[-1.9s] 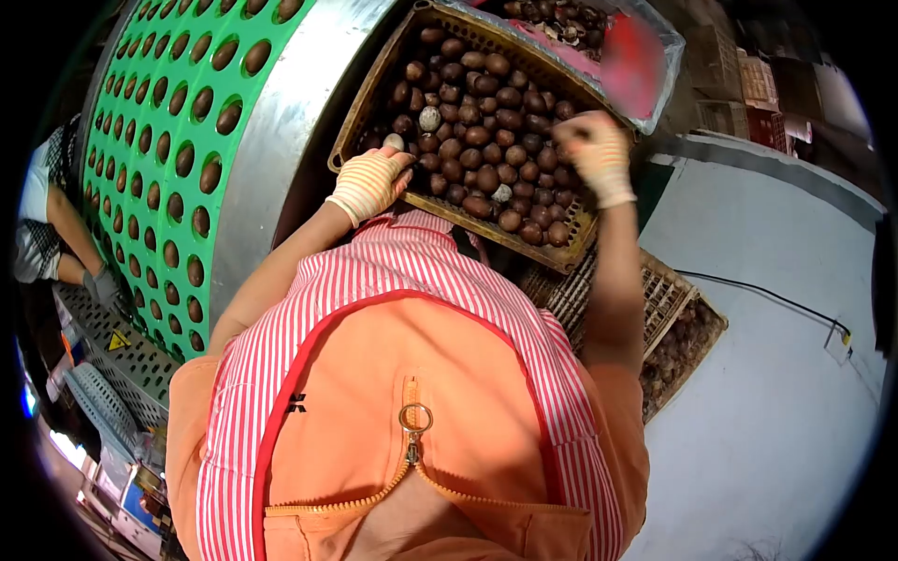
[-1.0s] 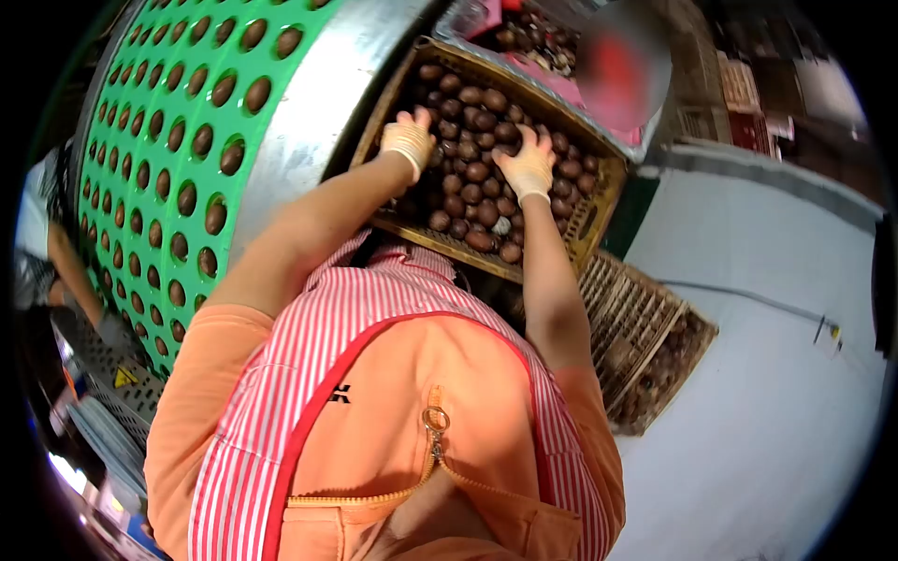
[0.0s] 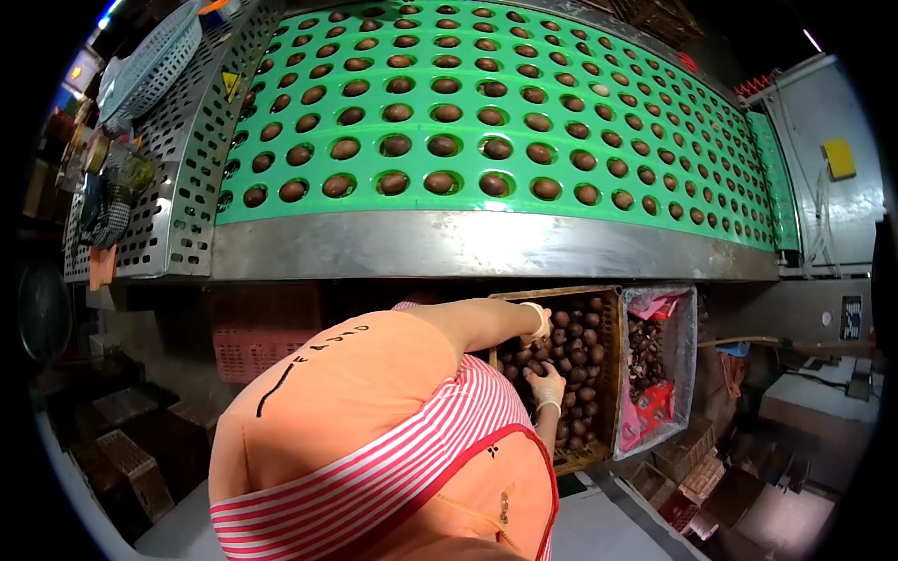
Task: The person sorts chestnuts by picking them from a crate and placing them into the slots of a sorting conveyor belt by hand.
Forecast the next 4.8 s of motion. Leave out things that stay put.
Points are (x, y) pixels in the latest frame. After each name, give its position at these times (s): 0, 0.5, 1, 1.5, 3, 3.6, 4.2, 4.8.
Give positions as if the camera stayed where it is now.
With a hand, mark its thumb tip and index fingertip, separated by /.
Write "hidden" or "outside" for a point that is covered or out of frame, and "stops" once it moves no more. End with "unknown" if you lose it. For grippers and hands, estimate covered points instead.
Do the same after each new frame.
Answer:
handful of brown chestnuts: hidden (548, 354) (516, 322) (466, 276) (416, 109) hidden hidden hidden
handful of brown chestnuts: hidden (530, 367) (552, 398) (524, 408) (466, 113) hidden hidden hidden
left hand: (521, 348)/(543, 339) (568, 351)/(569, 351) (519, 293)/(531, 310) (451, 252)/(486, 267) (422, 116)/(415, 103) (438, 90)/(445, 73) (432, 120)/(433, 114) (437, 97)/(435, 90)
right hand: (524, 371)/(544, 364) (513, 374)/(532, 359) (544, 394)/(556, 388) (503, 400)/(530, 401) (468, 127)/(454, 107) (456, 185)/(483, 165) (472, 223)/(493, 211) (472, 243)/(495, 231)

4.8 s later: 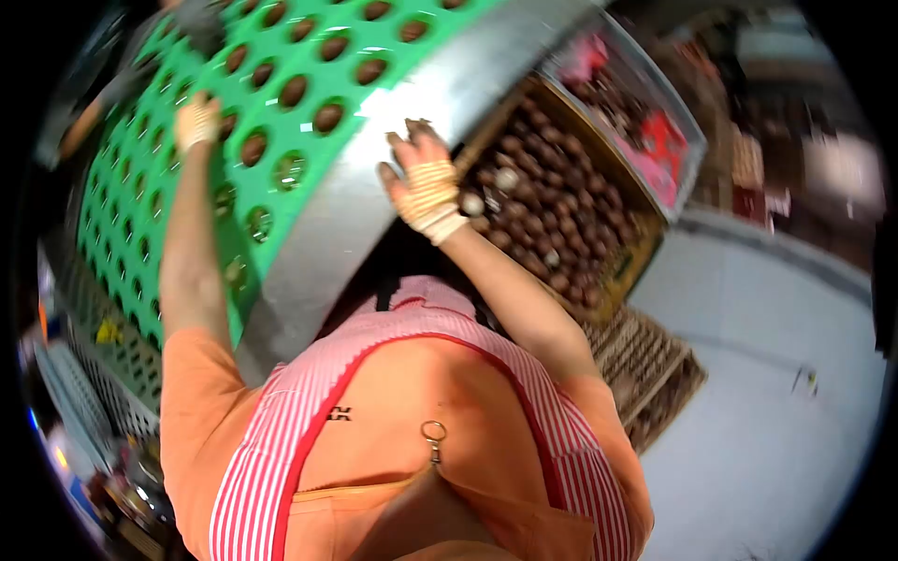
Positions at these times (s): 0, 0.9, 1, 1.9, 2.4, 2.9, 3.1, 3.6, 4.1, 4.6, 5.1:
handful of brown chestnuts: hidden hidden hidden hidden (375, 194) (177, 267) (172, 228) hidden hidden hidden hidden
handful of brown chestnuts: hidden hidden hidden (555, 216) (542, 202) (222, 195) (213, 189) hidden hidden hidden hidden
left hand: (217, 101)/(209, 99) (512, 221)/(516, 183) (508, 216)/(507, 183) (501, 242)/(507, 204) (410, 220)/(396, 171) (184, 258)/(176, 259) (178, 222)/(171, 224) (151, 203)/(140, 186) (185, 211)/(172, 196) (204, 175)/(173, 165) (516, 211)/(516, 169)
right hand: (385, 169)/(391, 138) (558, 212)/(572, 203) (559, 211)/(572, 202) (542, 227)/(552, 205) (567, 169)/(538, 167) (235, 194)/(216, 183) (211, 179)/(192, 184) (168, 162)/(145, 165) (210, 237)/(192, 220) (508, 224)/(517, 206) (559, 163)/(589, 150)

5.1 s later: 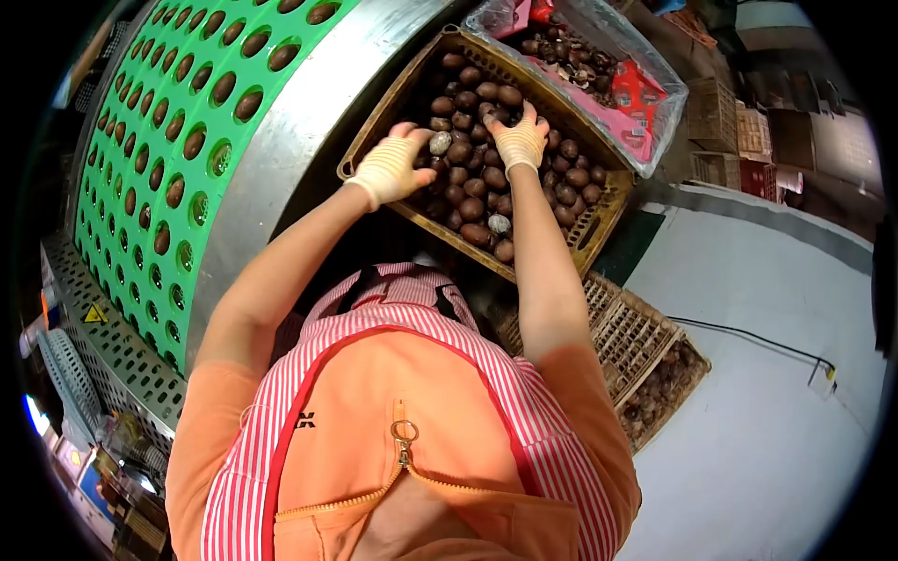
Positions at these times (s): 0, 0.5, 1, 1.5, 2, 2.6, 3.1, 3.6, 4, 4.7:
pale speckled chestnut: (441, 143) hidden hidden hidden hidden (116, 288) (121, 275) stops
handful of brown chestnuts: hidden hidden (459, 165) (321, 170) (152, 314) (131, 295) hidden hidden hidden hidden
handful of brown chestnuts: hidden hidden (487, 133) (501, 186) (149, 280) (130, 269) hidden hidden hidden hidden
left hand: (428, 175)/(427, 131) (458, 174)/(454, 150) (461, 199)/(469, 166) (338, 203)/(356, 167) (152, 310)/(149, 307) (114, 292)/(116, 289) (115, 303)/(111, 298) (152, 257)/(143, 254) (149, 248)/(132, 253) (441, 206)/(445, 183)
right hand: (487, 120)/(527, 104) (473, 148)/(486, 125) (480, 161)/(475, 127) (495, 154)/(496, 155) (149, 295)/(146, 274) (127, 270)/(116, 257) (145, 273)/(136, 283) (165, 297)/(154, 280) (316, 204)/(319, 182) (468, 188)/(486, 166)

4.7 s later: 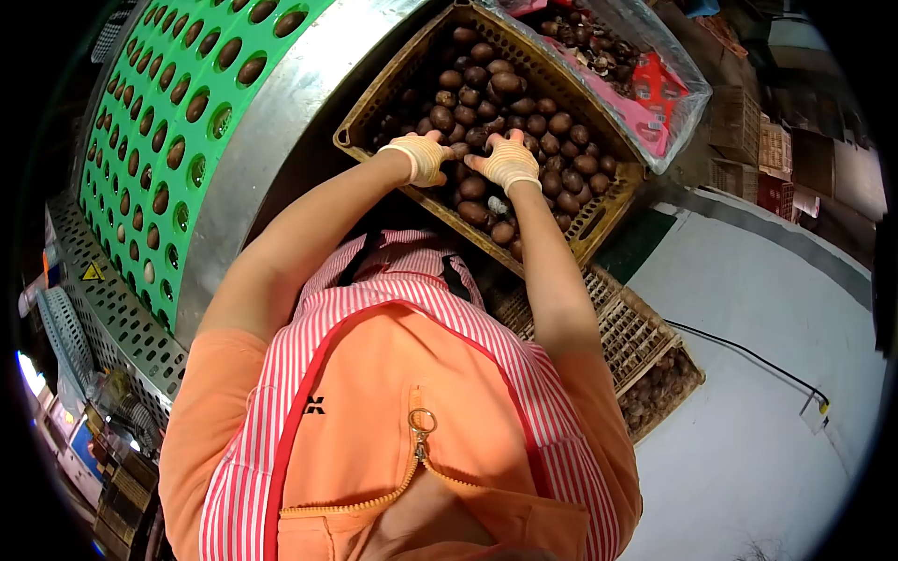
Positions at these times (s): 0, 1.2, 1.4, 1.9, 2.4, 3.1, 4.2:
handful of brown chestnuts: hidden hidden (371, 128) (160, 271) (167, 291) hidden hidden
handful of brown chestnuts: hidden (478, 182) (520, 173) (162, 197) (182, 188) hidden hidden
left hand: (438, 181)/(446, 158) (437, 175)/(437, 159) (383, 151)/(398, 123) (159, 260)/(163, 257) (161, 289)/(155, 284) (135, 277)/(138, 269) (169, 264)/(166, 251)
right hand: (469, 165)/(490, 144) (463, 183)/(463, 174) (533, 144)/(505, 142) (168, 218)/(155, 189) (194, 183)/(172, 178) (216, 146)/(205, 134) (217, 144)/(208, 133)

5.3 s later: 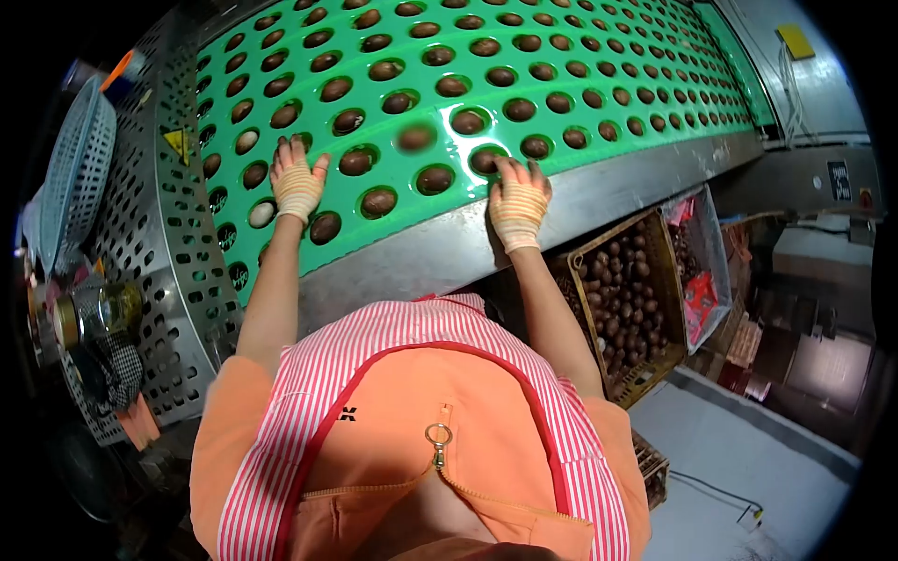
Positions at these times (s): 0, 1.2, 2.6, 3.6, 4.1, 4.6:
left hand: (327, 158)/(294, 135) (455, 219)/(455, 180) (645, 290)/(649, 277) (603, 309)/(613, 282) (582, 324)/(589, 293) (597, 326)/(589, 303)
right hand: (497, 182)/(499, 161) (649, 337)/(667, 339) (655, 317)/(639, 322) (636, 336)/(638, 343) (628, 335)/(624, 332) (607, 348)/(616, 341)

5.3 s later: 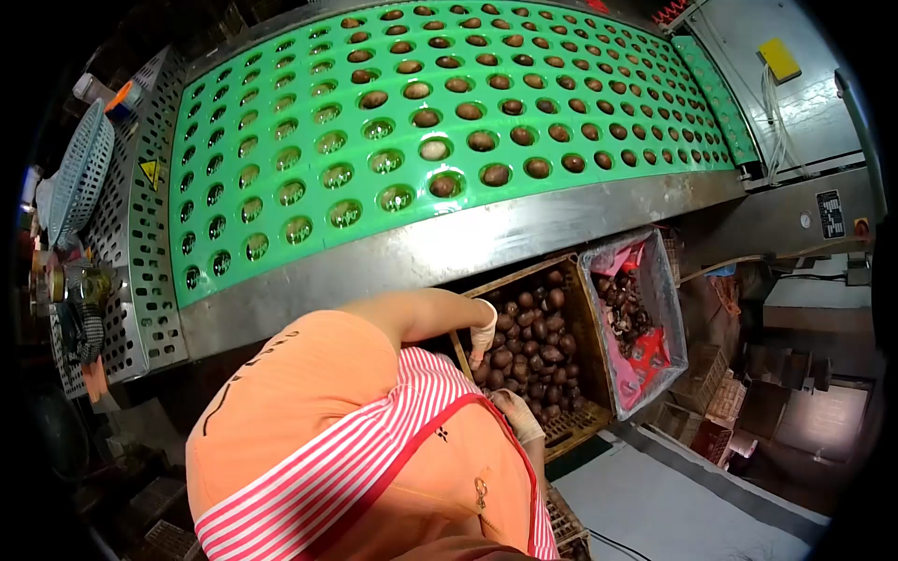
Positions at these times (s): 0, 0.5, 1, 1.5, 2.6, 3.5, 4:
handful of brown chestnuts: hidden (358, 191) (323, 138) (345, 141) hidden hidden hidden
handful of brown chestnuts: (501, 401) (514, 280) (387, 148) hidden hidden hidden hidden
handful of brown chestnuts: hidden hidden hidden hidden hidden (529, 373) (561, 376)
left hand: (469, 370)/(471, 358) (366, 189)/(372, 177) (336, 140)/(318, 132) (351, 115)/(352, 100) (505, 375)/(515, 354) (489, 390)/(482, 372) (473, 340)/(484, 316)
right hand: (490, 395)/(487, 394) (508, 274)/(506, 266) (399, 137)/(389, 122) (400, 159)/(397, 143) (539, 401)/(550, 397) (527, 365)/(534, 359) (587, 369)/(574, 354)

